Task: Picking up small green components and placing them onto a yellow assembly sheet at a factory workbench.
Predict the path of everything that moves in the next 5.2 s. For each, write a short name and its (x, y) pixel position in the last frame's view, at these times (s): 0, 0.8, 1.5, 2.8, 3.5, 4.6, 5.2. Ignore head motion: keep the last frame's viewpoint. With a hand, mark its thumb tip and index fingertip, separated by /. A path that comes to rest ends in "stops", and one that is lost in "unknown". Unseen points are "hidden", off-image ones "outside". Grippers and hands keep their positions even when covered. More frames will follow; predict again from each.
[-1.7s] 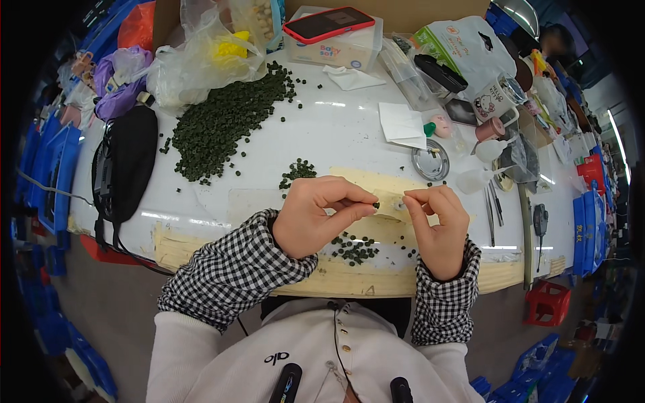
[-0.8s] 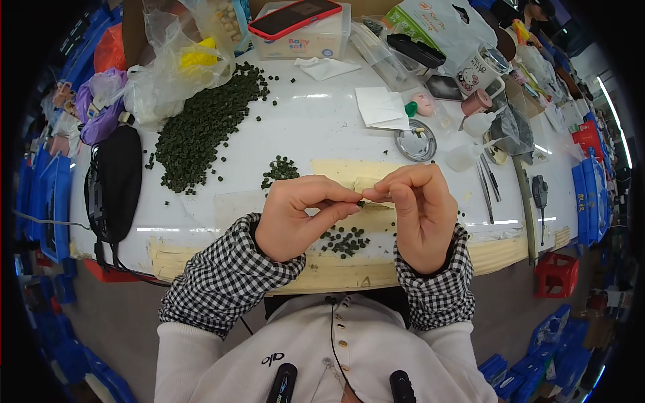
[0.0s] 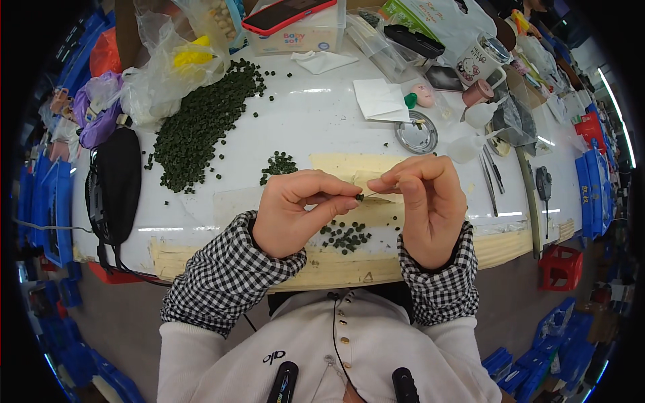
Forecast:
small dark green component: (359, 197) (355, 190) (358, 199) (365, 209) (368, 209) (364, 196) (363, 195)
thin applicator pin: (375, 194) (390, 178) stops
right hand: (403, 175)/(399, 175) (383, 210)/(380, 184) (372, 221)/(362, 195) (371, 215)/(373, 200) unknown

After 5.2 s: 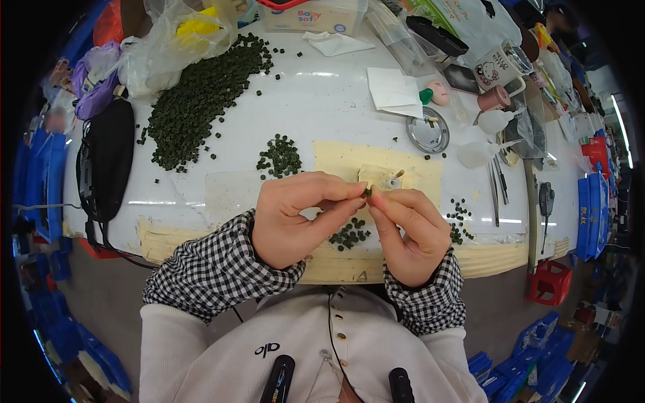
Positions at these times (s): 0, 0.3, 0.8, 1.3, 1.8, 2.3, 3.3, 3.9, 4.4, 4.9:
small dark green component: (368, 192) (367, 197) (366, 197) (300, 152) hidden hidden hidden hidden hidden hidden
clear plastic bag with yellow contents: (195, 27) (195, 27) (195, 27) (195, 27) (195, 27) (195, 27) (194, 8) outside (208, 1) (212, 11)
left hand: (349, 208)/(359, 192) (347, 209)/(356, 194) (348, 208)/(356, 193) (301, 159)/(306, 147) (281, 148)/(276, 142) (221, 123)/(220, 109) (190, 57)/(204, 11) (254, 7)/outside outside (186, 4)/(177, 11)
right hand: (374, 212)/(373, 188) (374, 215)/(372, 190) (374, 214)/(371, 191) (378, 207)/(380, 186) (377, 206)/(378, 188) (377, 209)/(376, 193) (373, 214)/(371, 198) (372, 215)/(370, 199) (373, 217)/(371, 202) (378, 246)/(372, 236)

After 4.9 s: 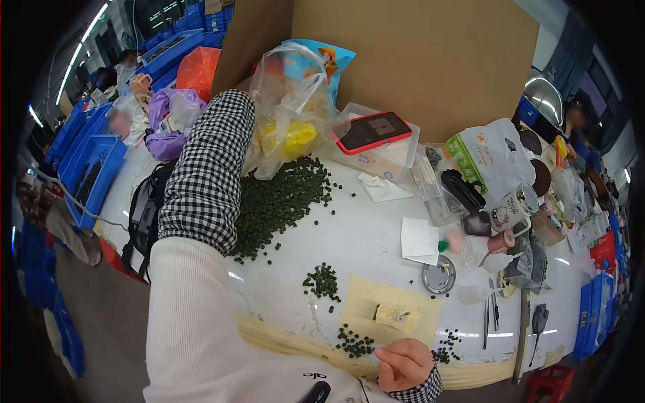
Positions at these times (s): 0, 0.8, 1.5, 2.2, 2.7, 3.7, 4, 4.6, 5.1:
left hand: (268, 94)/(258, 95) (207, 53)/(209, 41) (272, 115)/(255, 85) (238, 218)/(228, 194) (225, 222)/(223, 204) (243, 233)/(248, 223) stops
right hand: (380, 358)/(377, 351) (381, 361)/(379, 353) (381, 359)/(377, 353) (415, 357)/(414, 352) (514, 338)/(516, 331) (470, 296)/(486, 283) (477, 299)/(488, 287) (539, 263)/(541, 263) (541, 260)/(541, 266)

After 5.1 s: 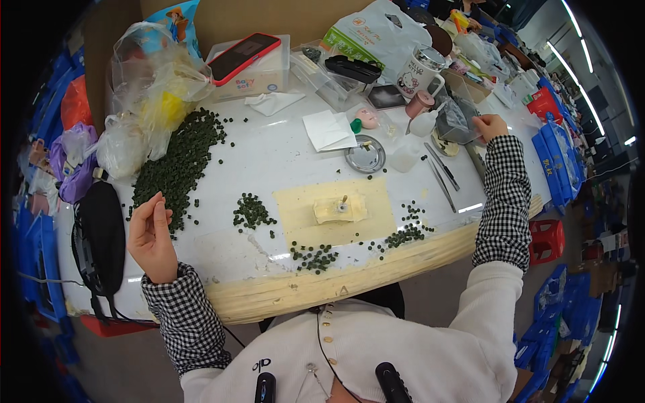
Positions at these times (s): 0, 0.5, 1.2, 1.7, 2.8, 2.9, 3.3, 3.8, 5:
small dark green component: hidden hidden hidden hidden hidden hidden (226, 219) hidden (308, 217)
small dark green cap: hidden hidden hidden hidden hidden (362, 241) (358, 241) (351, 241) (326, 221)
left hand: (158, 206)/(158, 194) (157, 207)/(157, 195) (166, 208)/(166, 198) (234, 244)/(226, 228) (223, 217)/(225, 212) (223, 218)/(226, 214) (223, 217)/(223, 210) (267, 220)/(275, 214) (298, 225)/(304, 211)
right hand: (474, 115)/(477, 121) (479, 120)/(479, 120) (488, 141)/(485, 134) (420, 256)/(414, 233) (380, 240)/(382, 235) (373, 244)/(376, 239) (371, 244)/(375, 242) (359, 245)/(356, 236) (327, 230)/(322, 212)

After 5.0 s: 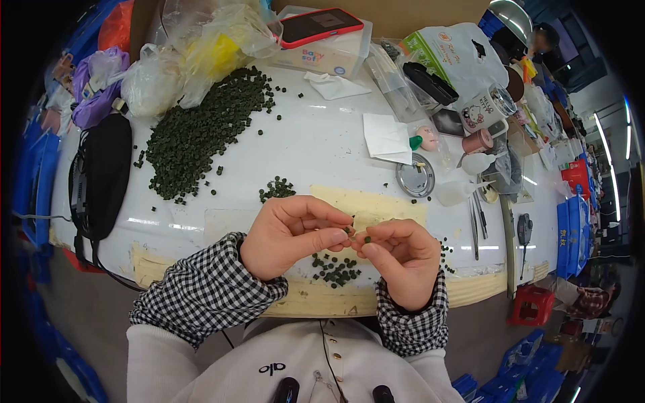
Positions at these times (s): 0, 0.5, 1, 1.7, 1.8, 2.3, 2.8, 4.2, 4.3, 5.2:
thin applicator pin: (391, 221) (391, 221) (391, 221) (391, 221) (391, 221) (391, 221) (391, 221) (391, 221) (390, 219) (370, 243)
small dark green cap: (367, 240) (366, 240) (357, 240) (353, 242) hidden hidden hidden hidden hidden hidden
left hand: (335, 235)/(346, 222) (335, 243)/(345, 227) (336, 246)/(343, 232) (335, 246)/(338, 234) (333, 242)/(338, 230) (331, 235)/(339, 219) (329, 232)/(340, 218) (330, 233)/(337, 220) (330, 234)/(337, 221) (337, 248)/(348, 235)
right hand: (365, 251)/(366, 230) (366, 251)/(366, 233) (355, 249)/(355, 229) (353, 250)/(354, 227) (352, 250)/(351, 224) (354, 248)/(352, 220) (351, 249)/(346, 222) (394, 224)/(400, 212) (392, 226)/(397, 215) (387, 238)/(387, 230)

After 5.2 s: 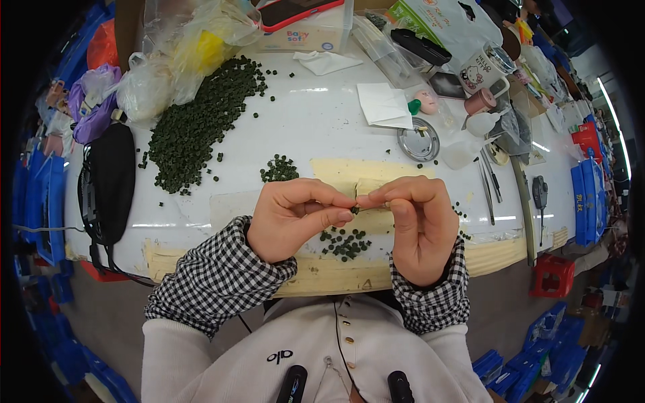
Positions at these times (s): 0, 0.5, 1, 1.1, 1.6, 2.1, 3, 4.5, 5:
thin applicator pin: (371, 207) (401, 190) (392, 185) stops
small dark green component: (355, 210) (352, 208) (346, 200) (345, 199) (347, 200) (349, 204) hidden hidden hidden
left hand: (340, 217)/(350, 203) (339, 216)/(349, 201) (335, 209)/(341, 196) (334, 208)/(340, 194) (333, 209)/(342, 195) (334, 211)/(344, 200) (305, 183)/(312, 174) (305, 190)/(305, 182) (305, 202)/(305, 196)
right hand: (389, 200)/(388, 192) (422, 185)/(422, 185) (399, 200)/(404, 182) (386, 217)/(386, 192) (361, 228)/(350, 199) (360, 233)/(350, 203) outside (414, 235)/(415, 228) (414, 236)/(419, 233)

